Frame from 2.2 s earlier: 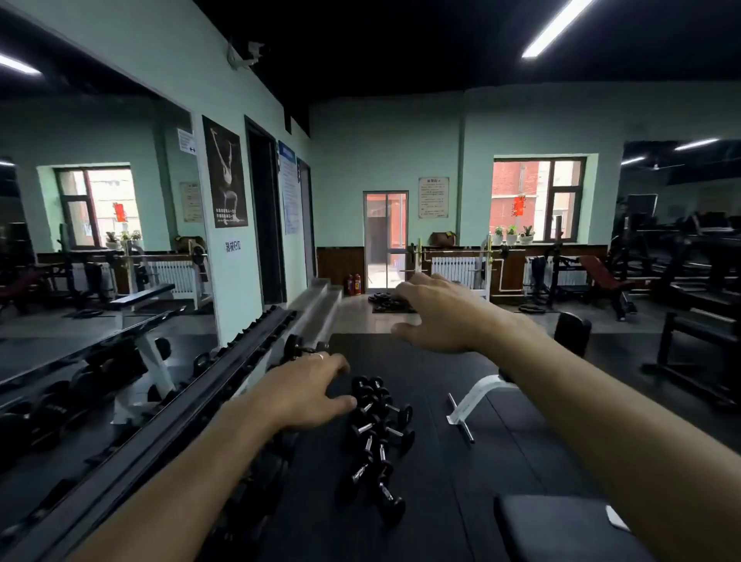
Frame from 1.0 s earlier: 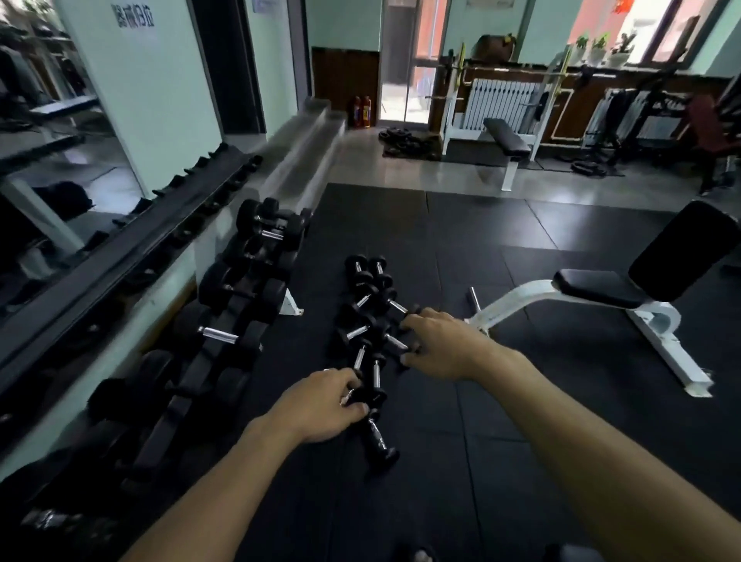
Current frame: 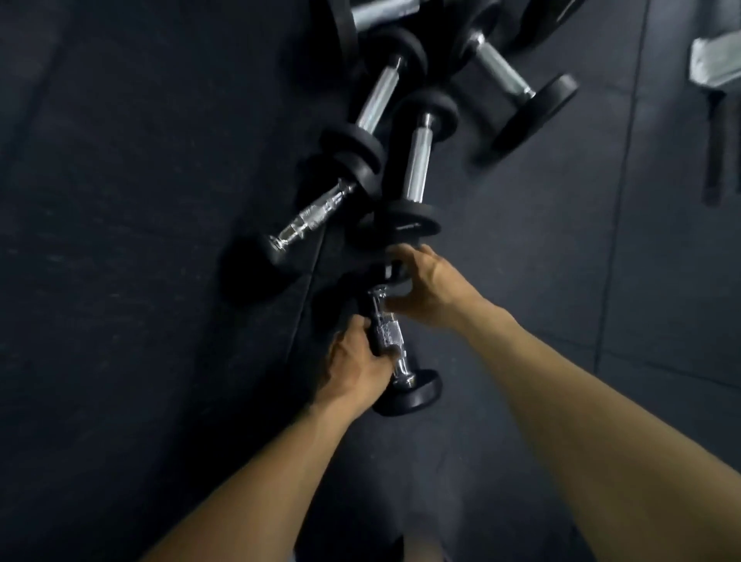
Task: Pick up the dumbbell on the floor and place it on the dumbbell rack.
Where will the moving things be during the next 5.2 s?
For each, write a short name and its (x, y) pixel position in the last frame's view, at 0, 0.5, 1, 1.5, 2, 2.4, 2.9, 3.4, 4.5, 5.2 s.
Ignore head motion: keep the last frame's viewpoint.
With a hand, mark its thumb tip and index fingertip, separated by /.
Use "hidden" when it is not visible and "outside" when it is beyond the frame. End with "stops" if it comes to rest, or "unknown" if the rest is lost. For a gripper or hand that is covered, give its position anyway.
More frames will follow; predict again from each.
small black dumbbell with contoured chrome handle: (391, 336) (389, 334) (381, 385) hidden hidden hidden hidden hidden hidden hidden
left hand: (402, 343)/(377, 324) (408, 364)/(390, 331) (403, 447)/(376, 355) unknown
right hand: (382, 303)/(385, 254) (377, 297)/(383, 269) (399, 304)/(416, 278) unknown

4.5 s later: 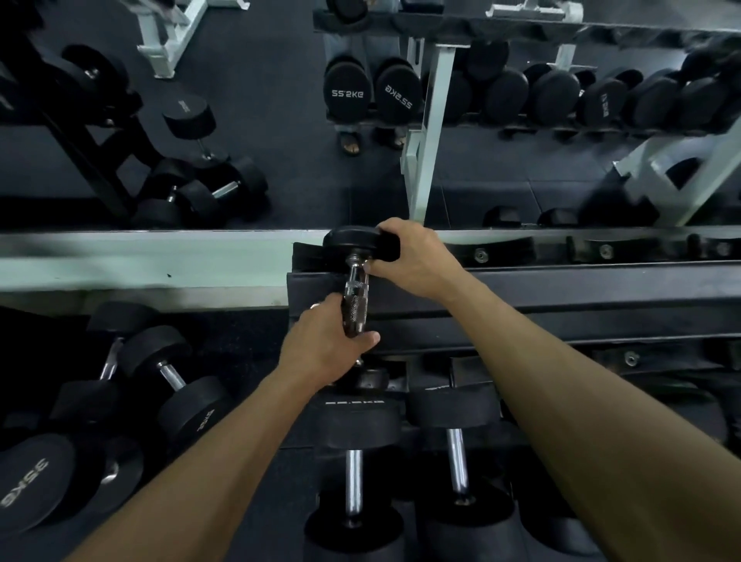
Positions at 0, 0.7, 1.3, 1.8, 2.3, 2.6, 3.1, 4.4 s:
left hand: (378, 333)/(355, 309) (715, 484)/(676, 420) outside outside outside outside outside outside
right hand: (364, 264)/(372, 238) outside outside outside outside outside outside outside

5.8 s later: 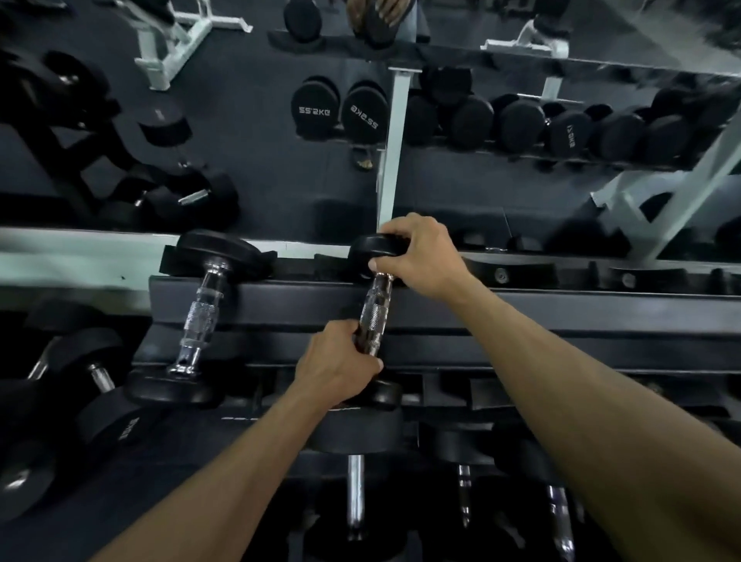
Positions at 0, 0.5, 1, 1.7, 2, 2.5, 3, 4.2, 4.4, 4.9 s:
left hand: (379, 362)/(369, 353) (380, 354)/(372, 346) (557, 401)/(536, 335) outside outside outside outside outside outside outside
right hand: (370, 265)/(374, 242) (372, 263)/(380, 237) (598, 300)/(613, 260) outside outside outside outside outside outside outside

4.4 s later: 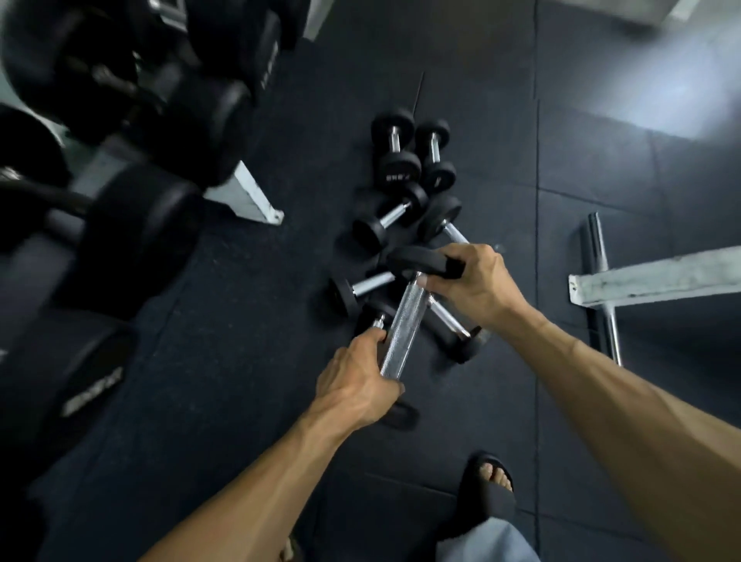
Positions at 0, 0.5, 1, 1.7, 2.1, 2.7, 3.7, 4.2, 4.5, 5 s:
small black dumbbell with straight steel handle: (404, 328) (199, 217) hidden hidden hidden hidden hidden hidden hidden hidden
left hand: (405, 386)/(392, 337) (203, 378)/(188, 237) unknown
right hand: (419, 279)/(424, 271) (223, 32)/(245, 2) unknown

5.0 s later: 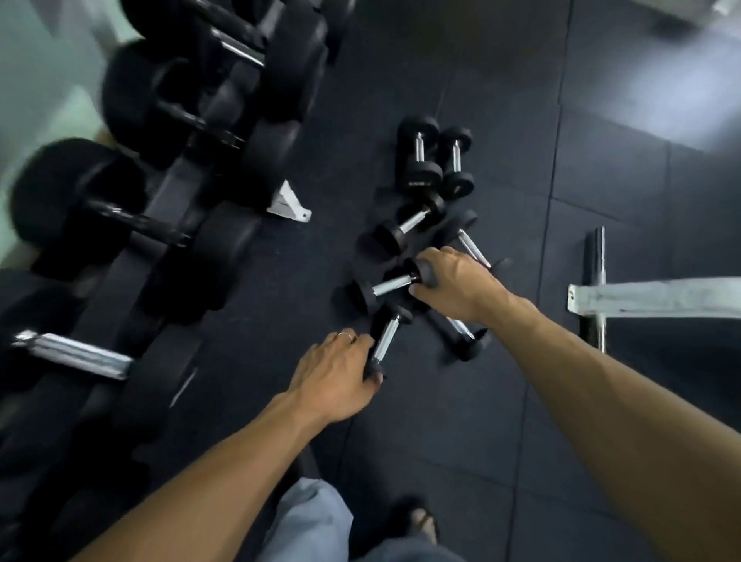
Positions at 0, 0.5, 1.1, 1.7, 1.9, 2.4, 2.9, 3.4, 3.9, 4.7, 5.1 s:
small black dumbbell with straight steel handle: (386, 340) (386, 340) (389, 339) (400, 323) (393, 302) (363, 265) outside hidden hidden hidden hidden
left hand: (384, 367)/(370, 342) (396, 349)/(385, 338) (385, 362)/(379, 346) (390, 354)/(385, 332) (385, 338)/(378, 305) (354, 331)/(339, 274) outside/(36, 524) unknown
right hand: (412, 289)/(419, 262) (403, 318)/(406, 308) (400, 321)/(404, 317) (417, 299)/(424, 301) (415, 273)/(417, 269) (404, 202)/(406, 196) outside/(29, 268) unknown

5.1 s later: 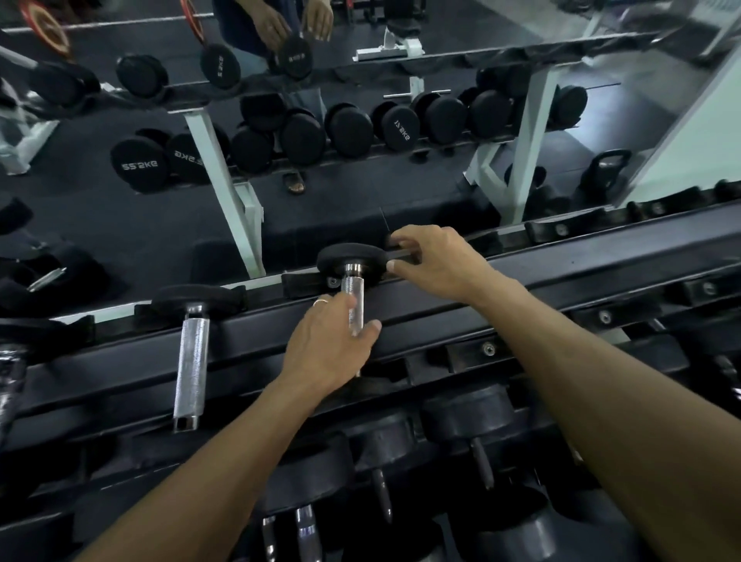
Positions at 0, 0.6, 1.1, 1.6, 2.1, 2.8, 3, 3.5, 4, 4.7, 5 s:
left hand: (377, 320)/(361, 307) (723, 449)/(674, 388) outside outside outside outside outside outside outside outside outside
right hand: (386, 264)/(390, 235) outside/(736, 340) outside outside outside outside outside outside outside outside outside

